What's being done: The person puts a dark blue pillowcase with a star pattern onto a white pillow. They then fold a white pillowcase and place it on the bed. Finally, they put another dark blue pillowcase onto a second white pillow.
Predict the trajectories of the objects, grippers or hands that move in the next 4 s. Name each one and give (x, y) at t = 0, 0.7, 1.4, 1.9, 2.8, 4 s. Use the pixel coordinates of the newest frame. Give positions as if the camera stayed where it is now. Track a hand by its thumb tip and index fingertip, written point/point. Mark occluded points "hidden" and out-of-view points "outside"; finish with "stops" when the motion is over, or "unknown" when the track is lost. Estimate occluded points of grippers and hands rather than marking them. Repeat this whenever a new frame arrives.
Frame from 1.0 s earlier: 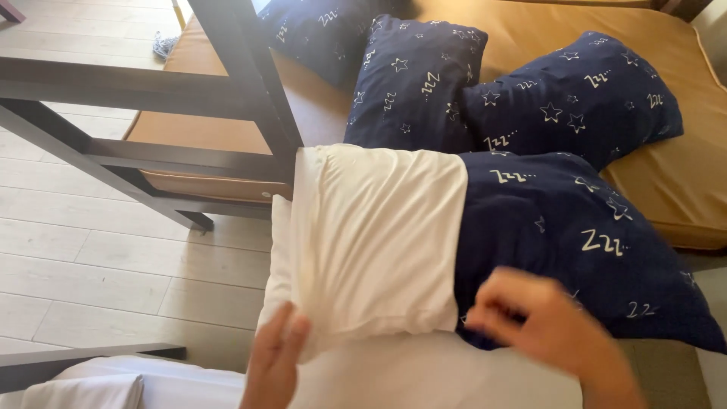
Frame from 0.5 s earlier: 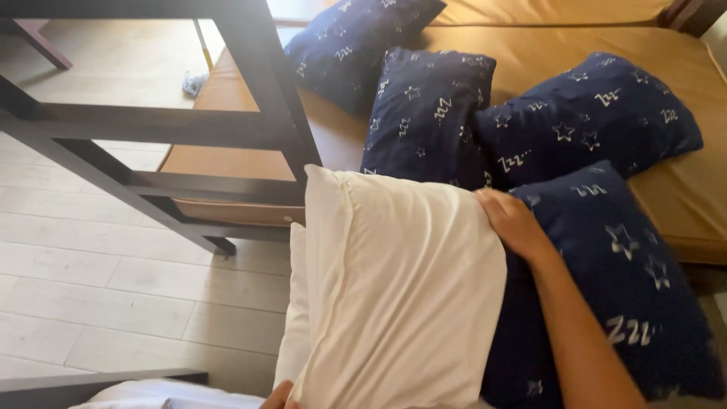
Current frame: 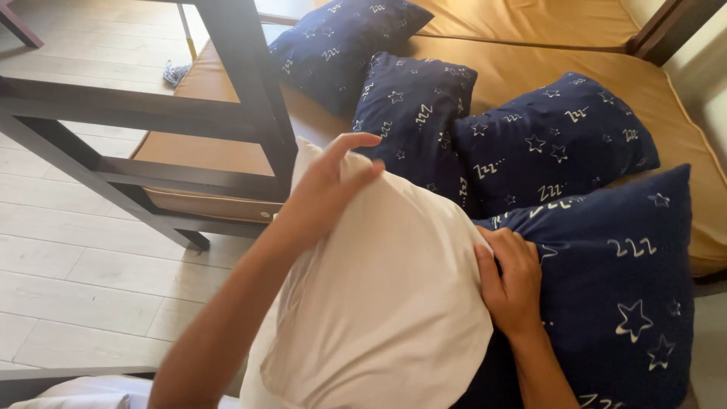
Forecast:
white pillowcase: (375, 290) (378, 275) (348, 258) (351, 281) (423, 195) (351, 248)
dark blue star-patterned pillow: (591, 301) (555, 306) (542, 289) (541, 293) (673, 208) (532, 278)
left hand: (374, 170)/(373, 141) (321, 330)/(306, 317) (192, 288)/(210, 302) (285, 208)/(278, 197) (304, 243)/(270, 173) (328, 232)/(304, 204)
right hand: (476, 243)/(469, 240) (485, 228)/(496, 212) (459, 358)/(480, 362) (436, 397)/outside (644, 247)/(664, 214) (472, 382)/(484, 363)

